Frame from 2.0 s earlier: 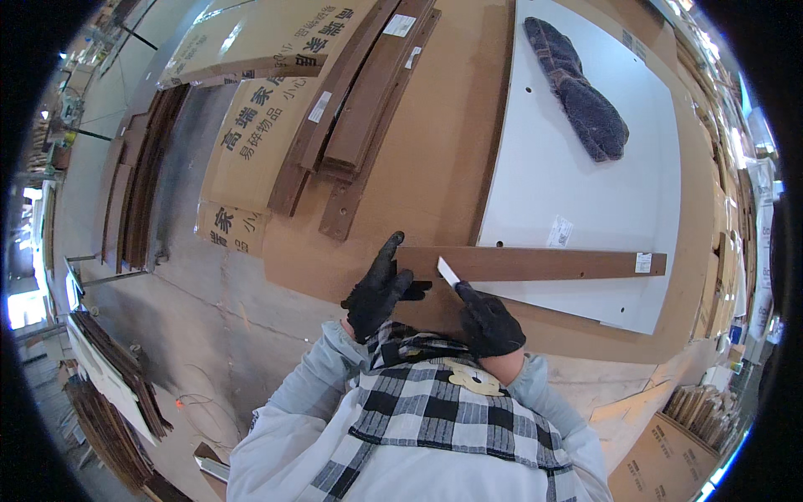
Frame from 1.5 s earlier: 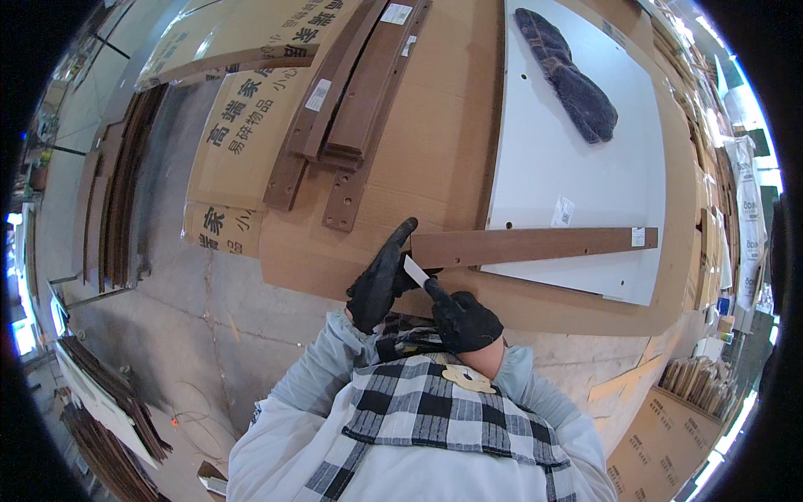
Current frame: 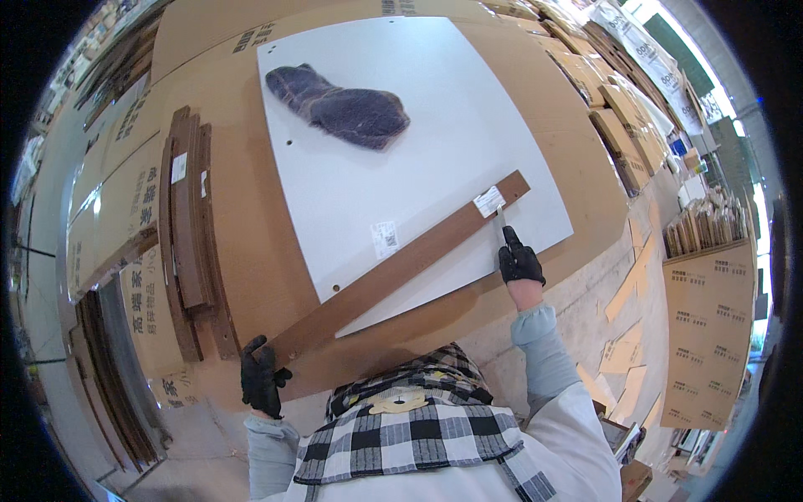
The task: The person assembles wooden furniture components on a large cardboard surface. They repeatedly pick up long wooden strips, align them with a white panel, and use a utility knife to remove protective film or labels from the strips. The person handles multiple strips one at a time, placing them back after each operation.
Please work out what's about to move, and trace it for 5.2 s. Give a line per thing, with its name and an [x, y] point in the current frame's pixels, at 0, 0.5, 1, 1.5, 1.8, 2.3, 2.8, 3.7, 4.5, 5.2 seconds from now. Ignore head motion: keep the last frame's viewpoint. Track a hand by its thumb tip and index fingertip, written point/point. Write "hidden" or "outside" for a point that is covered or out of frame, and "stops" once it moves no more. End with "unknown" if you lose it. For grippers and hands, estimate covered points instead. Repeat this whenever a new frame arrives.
utility knife: [508, 235] [562, 248] [519, 343] [539, 296] [443, 275] [303, 352] [298, 354] [304, 348] [478, 229] [520, 197]
left hand: [265, 349]/[262, 340] [268, 345]/[240, 330] [510, 231]/[502, 190] [443, 278]/[436, 239] [277, 352]/[253, 336] [286, 356]/[270, 329] [292, 353]/[277, 328] [288, 348]/[278, 330] [273, 348]/[269, 336] [259, 352]/[261, 341]
right hand: [504, 251]/[507, 229] [563, 229]/[565, 216] [525, 328]/[516, 320] [547, 284]/[538, 271] [453, 302]/[442, 277] [332, 369]/[304, 352] [328, 375]/[298, 354] [329, 371]/[303, 350] [480, 247]/[477, 225] [519, 212]/[516, 194]

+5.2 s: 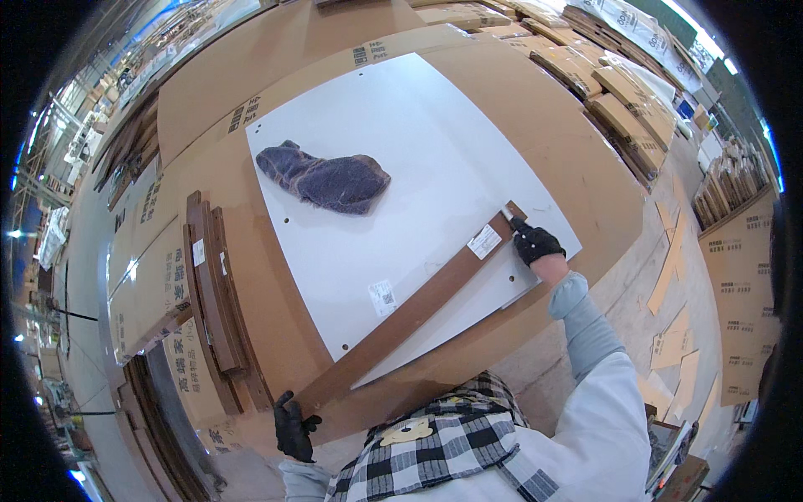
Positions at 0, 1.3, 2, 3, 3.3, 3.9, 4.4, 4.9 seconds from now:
utility knife: [517, 225] [564, 255] [347, 394] [345, 393] [377, 361] [446, 266] [460, 255] [505, 198]
long brown wooden strip: [420, 305] [426, 289] [404, 309] [402, 314] [409, 308] [418, 297] [424, 291] [427, 283]
left hand: [288, 405]/[291, 396] [315, 398]/[308, 386] [333, 396]/[322, 374] [342, 394]/[329, 377] [341, 391]/[330, 378] [335, 391]/[326, 377] [329, 393]/[320, 382] [321, 398]/[312, 388]
right hand: [519, 241]/[513, 222] [560, 236]/[564, 220] [372, 409]/[352, 395] [373, 411]/[346, 397] [400, 380]/[381, 361] [459, 287]/[457, 285] [470, 272]/[462, 254] [508, 214]/[505, 198]

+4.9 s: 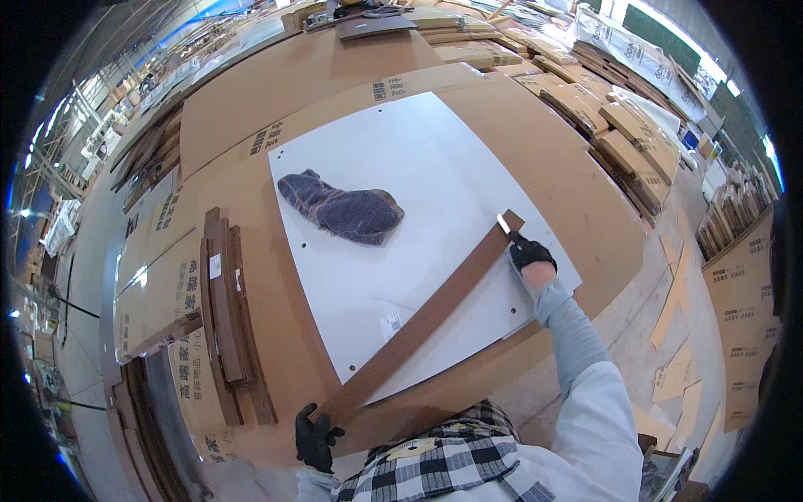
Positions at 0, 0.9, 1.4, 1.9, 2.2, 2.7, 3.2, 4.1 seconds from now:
utility knife: [511, 235] [522, 226] [375, 403] [355, 429] [355, 428] [381, 404] [406, 375] [563, 244]
long brown wooden strip: [433, 314] [420, 324] [382, 352] [366, 368] [366, 366] [375, 361] [392, 345] [438, 309]
left hand: [323, 416]/[314, 407] [320, 419]/[313, 408] [334, 422]/[323, 395] [354, 434]/[329, 394] [353, 434]/[333, 396] [357, 420]/[333, 397] [342, 414]/[326, 398] [318, 414]/[309, 405]
right hand: [513, 251]/[511, 235] [523, 240]/[525, 224] [400, 418]/[379, 403] [381, 447]/[359, 430] [381, 447]/[360, 432] [402, 425]/[387, 405] [427, 398]/[411, 378] [557, 239]/[561, 227]

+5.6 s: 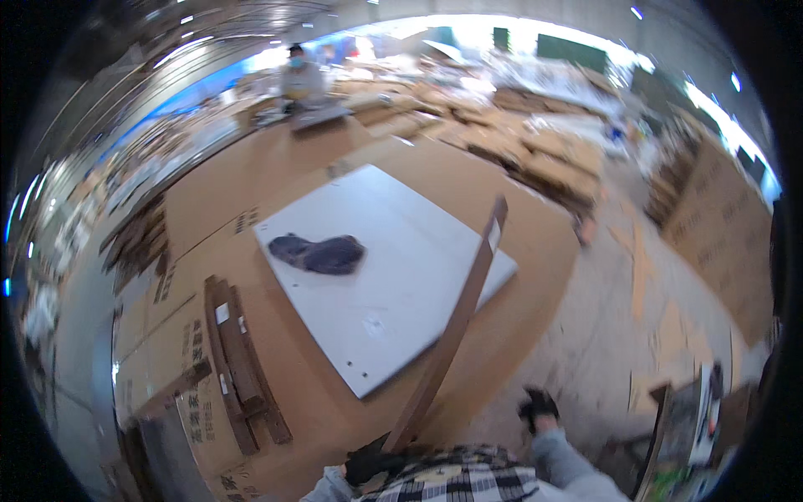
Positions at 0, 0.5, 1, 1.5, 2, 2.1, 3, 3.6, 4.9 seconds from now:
utility knife: [532, 409] [601, 430] outside hidden outside outside [540, 366] [576, 288] [423, 230]
long brown wooden strip: [458, 324] [647, 361] hidden hidden outside outside hidden hidden hidden
left hand: [407, 457]/[412, 435] [494, 458]/[489, 457] [567, 491]/[560, 493] [534, 493]/[533, 488] outside outside [388, 316]/[369, 310] [494, 289]/[492, 283] [401, 224]/[393, 221]
right hand: [532, 390]/[524, 392] [592, 428]/[595, 416] outside unknown

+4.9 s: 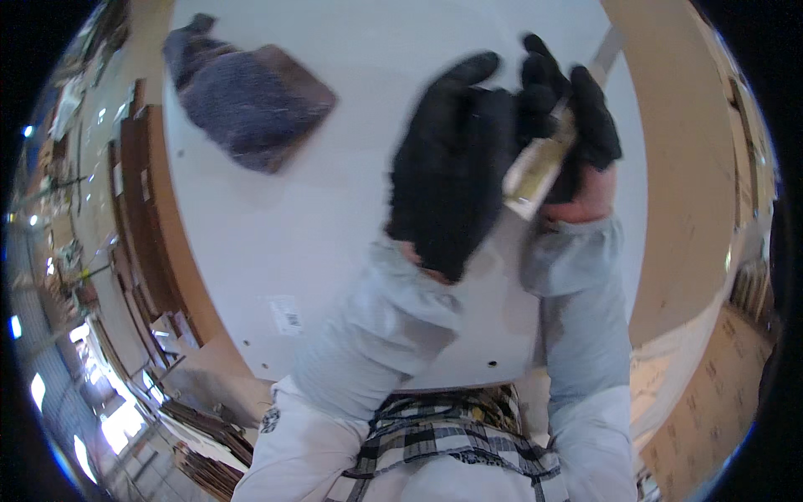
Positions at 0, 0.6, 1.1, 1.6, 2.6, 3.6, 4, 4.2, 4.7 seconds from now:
utility knife: [561, 136] [584, 126] [467, 284] [486, 275] [454, 274] [458, 271] [478, 324] [510, 390] [487, 358]
long brown wooden strip: hidden [139, 231] [139, 231] [136, 224] [106, 238] [164, 231] stops
shorter brown wooden strip: [141, 220] [141, 220] [141, 220] [141, 220] [141, 220] [123, 232] [230, 312] [290, 353] [314, 330]
left hand: [504, 109]/[487, 64] [224, 273]/[171, 223] [185, 289]/[173, 274] [184, 296]/[162, 284] [196, 343]/[166, 333] [166, 283]/[151, 273] [242, 363]/[214, 324] [263, 358]/[237, 325] [419, 384]/[426, 351]
right hand: [596, 85]/[538, 49] [593, 82]/[564, 58] [468, 262]/[457, 215] [490, 248]/[477, 216] [452, 263]/[443, 215] [454, 261]/[447, 213] [470, 319]/[467, 262] [512, 390]/[523, 322] [480, 361]/[515, 285]

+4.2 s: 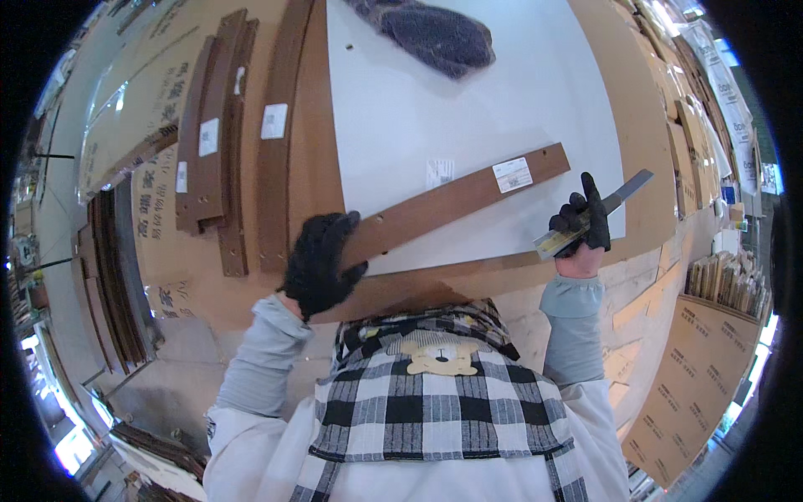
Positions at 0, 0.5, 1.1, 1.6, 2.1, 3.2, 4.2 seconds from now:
utility knife: [592, 216] [579, 189] [509, 178] [432, 190] [356, 206] [354, 186] [500, 231]
shorter brown wooden strip: [454, 201] [440, 214] [442, 211] [437, 211] [402, 217] [423, 211] [479, 201]
left hand: [359, 265]/[348, 216] [521, 257]/[534, 211] [329, 261]/[310, 247] [313, 266]/[322, 249] [317, 253]/[326, 237] [365, 262]/[335, 222] [397, 257]/[380, 215]
right hand: [598, 199]/[585, 176] [584, 175]/[580, 151] [519, 169]/[493, 175] [443, 183]/[417, 194] [367, 202]/[343, 205] [383, 198]/[345, 175] [487, 274]/[485, 256]

